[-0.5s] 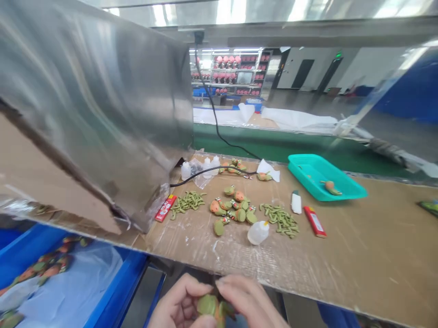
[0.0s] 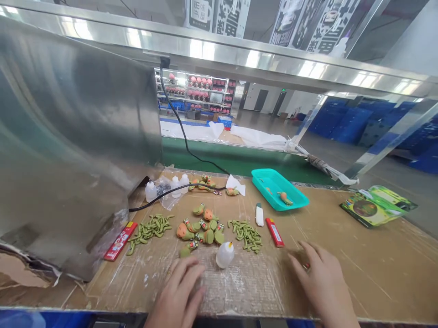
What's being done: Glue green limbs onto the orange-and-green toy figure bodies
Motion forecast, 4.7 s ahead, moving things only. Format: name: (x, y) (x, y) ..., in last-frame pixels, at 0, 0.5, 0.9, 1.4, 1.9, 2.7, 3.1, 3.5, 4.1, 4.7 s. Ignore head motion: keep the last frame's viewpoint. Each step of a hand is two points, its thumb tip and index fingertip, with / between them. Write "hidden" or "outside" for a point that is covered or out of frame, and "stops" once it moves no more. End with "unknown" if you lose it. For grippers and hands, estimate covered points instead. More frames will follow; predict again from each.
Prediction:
green-and-orange toy figure: (302, 260) (323, 264) stops
red glue tube with yellow tip: (274, 232) (265, 232) (242, 250) stops
right hand: (290, 250)/(294, 241) (256, 228)/(252, 229) (238, 237)/(237, 256) stops

